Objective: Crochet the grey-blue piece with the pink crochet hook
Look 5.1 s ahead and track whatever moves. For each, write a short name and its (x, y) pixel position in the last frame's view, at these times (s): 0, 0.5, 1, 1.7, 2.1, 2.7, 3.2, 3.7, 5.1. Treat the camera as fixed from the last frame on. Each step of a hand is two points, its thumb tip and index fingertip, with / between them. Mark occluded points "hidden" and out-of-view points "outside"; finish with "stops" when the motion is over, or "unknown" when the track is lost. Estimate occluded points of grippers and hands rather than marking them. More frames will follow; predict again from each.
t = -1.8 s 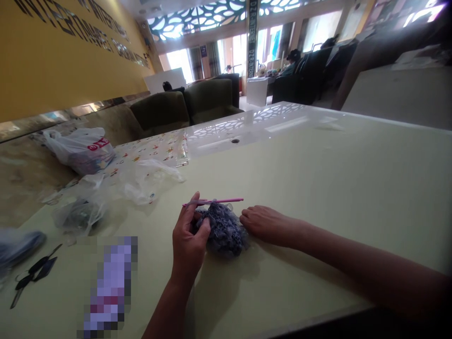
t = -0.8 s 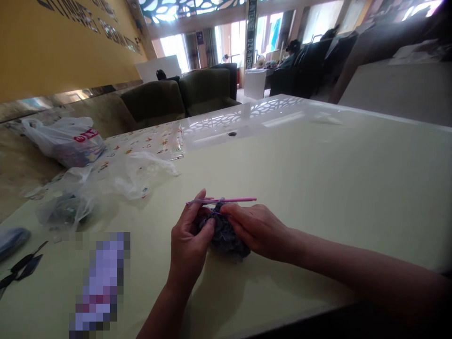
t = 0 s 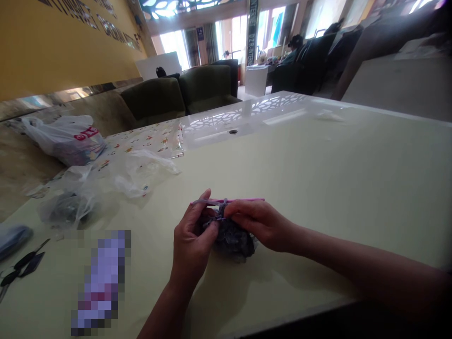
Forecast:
left hand: (217, 219)/(209, 192) (215, 219)/(208, 194) (217, 221)/(217, 197) (216, 220)/(213, 203) (215, 221)/(217, 213) (215, 220)/(219, 211) (215, 221)/(219, 218) (219, 221)/(224, 210) (219, 217)/(220, 214)

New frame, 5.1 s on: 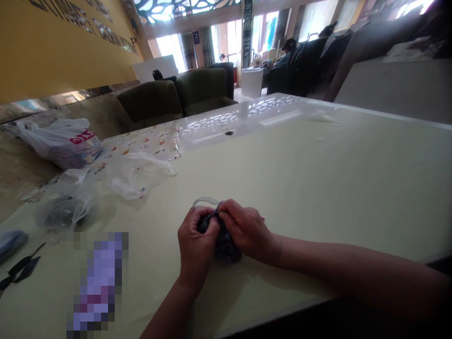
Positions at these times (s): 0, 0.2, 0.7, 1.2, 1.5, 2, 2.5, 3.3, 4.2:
pink crochet hook: hidden hidden hidden (238, 209) (225, 203) (218, 205) (219, 205) (221, 207) (223, 208)
left hand: (214, 217)/(215, 214) (216, 216)/(216, 213) (214, 214)/(213, 213) (209, 209)/(208, 207) (209, 208)/(207, 207) (211, 209)/(210, 208) (209, 209)/(209, 207) (204, 208)/(210, 203) (209, 211)/(212, 209)
right hand: (223, 213)/(221, 218) (223, 212)/(222, 217) (222, 211)/(224, 218) (236, 189)/(239, 194) (225, 208)/(231, 213) (233, 203)/(224, 206) (238, 204)/(232, 210) (237, 207)/(233, 212) (236, 208)/(234, 216)

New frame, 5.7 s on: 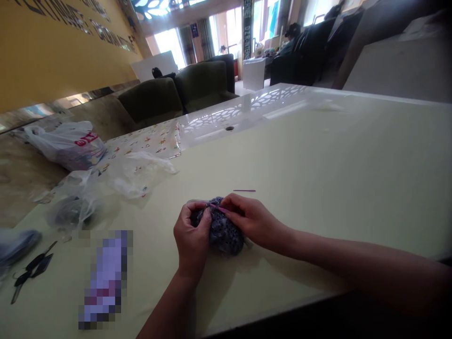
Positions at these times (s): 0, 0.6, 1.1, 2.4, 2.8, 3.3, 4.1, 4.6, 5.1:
grey-blue crochet piece: (224, 229) (223, 230) (228, 232) (225, 237) (229, 242) (226, 246) (224, 256) (224, 254) (224, 249)
pink crochet hook: (222, 209) (223, 210) (229, 214) (221, 212) (222, 211) (221, 213) (223, 216) stops
left hand: (208, 208)/(204, 204) (203, 206)/(207, 205) (213, 211)/(217, 211) (216, 213)/(197, 188) (222, 215)/(209, 193) (214, 218)/(208, 193) (212, 224)/(216, 198) (213, 225)/(213, 196) (213, 224)/(220, 212)
right hand: (224, 210)/(224, 215) (228, 217)/(226, 215) (229, 214)/(217, 207) (229, 219)/(221, 210) (228, 217)/(230, 220) (233, 224)/(221, 218) (246, 225)/(221, 216) (251, 229)/(224, 218) (243, 226)/(225, 222)

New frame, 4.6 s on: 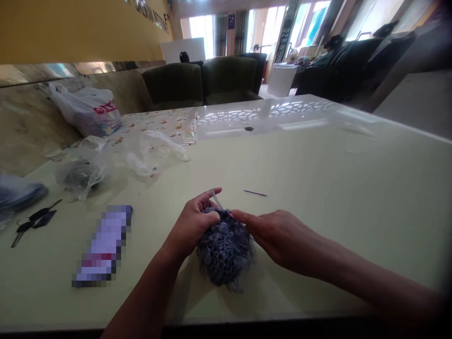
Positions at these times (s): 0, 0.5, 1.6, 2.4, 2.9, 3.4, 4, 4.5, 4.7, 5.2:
grey-blue crochet piece: (224, 249) (225, 244) (229, 248) (235, 256) (236, 261) (236, 260) (237, 255) (236, 256) (236, 256) (239, 251)
left hand: (219, 218)/(222, 190) (219, 217)/(228, 207) (224, 210)/(226, 189) (233, 215)/(234, 195) (238, 221)/(241, 201) (235, 228)/(246, 213) (236, 222)/(236, 219) (235, 221)/(238, 216) (235, 221)/(238, 216) (238, 217)/(239, 213)
right hand: (255, 231)/(230, 214) (250, 225)/(231, 218) (253, 219)/(235, 214) (239, 215)/(229, 211) (240, 222)/(234, 223) (242, 218)/(245, 223) (243, 212)/(236, 210) (237, 219)/(233, 220) (237, 218)/(231, 220) (244, 208)/(240, 213)

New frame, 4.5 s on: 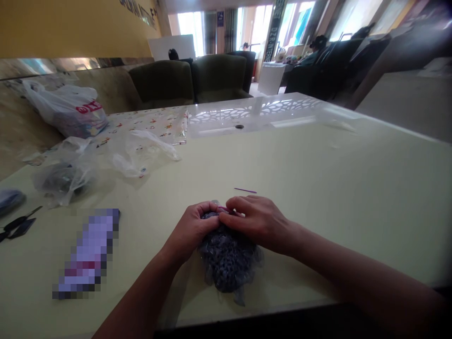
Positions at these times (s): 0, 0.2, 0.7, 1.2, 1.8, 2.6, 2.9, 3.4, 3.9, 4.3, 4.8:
grey-blue crochet piece: (227, 254) (227, 255) (230, 249) (225, 242) (222, 241) (223, 236) (225, 237) (225, 236) (223, 236) (222, 235) (228, 238)
pink crochet hook: (225, 210) (221, 206) (223, 208) (222, 202) (228, 204) (221, 202) (223, 204) (223, 202) (222, 200) (225, 201) (224, 204)
left hand: (225, 219)/(229, 214) (225, 220)/(229, 214) (228, 215)/(230, 212) (220, 204)/(220, 205) (217, 202)/(215, 202) (216, 204)/(217, 203) (217, 205)/(218, 203) (213, 200)/(215, 190) (210, 199)/(210, 183) (209, 197)/(209, 183) (219, 202)/(217, 188)
right hand: (228, 217)/(224, 218) (227, 217)/(222, 218) (234, 206)/(230, 211) (228, 203)/(218, 203) (237, 206)/(216, 200) (235, 206)/(218, 204) (235, 207)/(227, 211) (235, 204)/(232, 211) (232, 202)/(230, 210) (234, 202)/(232, 208) (231, 204)/(229, 211)

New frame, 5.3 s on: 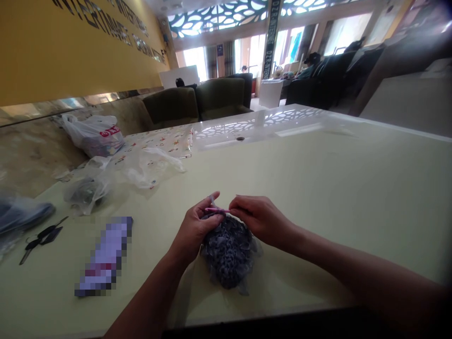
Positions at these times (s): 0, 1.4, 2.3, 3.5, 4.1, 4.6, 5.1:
grey-blue crochet piece: (228, 250) (220, 267) (226, 263) (234, 261) (229, 240) (232, 243) (234, 249)
pink crochet hook: (221, 210) (230, 211) (220, 216) (225, 200) (225, 193) (225, 193) (238, 192)
left hand: (226, 215)/(220, 193) (220, 221)/(225, 193) (233, 228)/(235, 211) (238, 229)/(235, 231) (226, 214)/(226, 211) (228, 214)/(229, 212) (228, 223)/(226, 227)
right hand: (232, 210)/(233, 218) (240, 208)/(243, 217) (227, 218)/(220, 214) (228, 206)/(235, 213) (230, 200)/(232, 208) (228, 197)/(231, 204) (238, 200)/(244, 210)

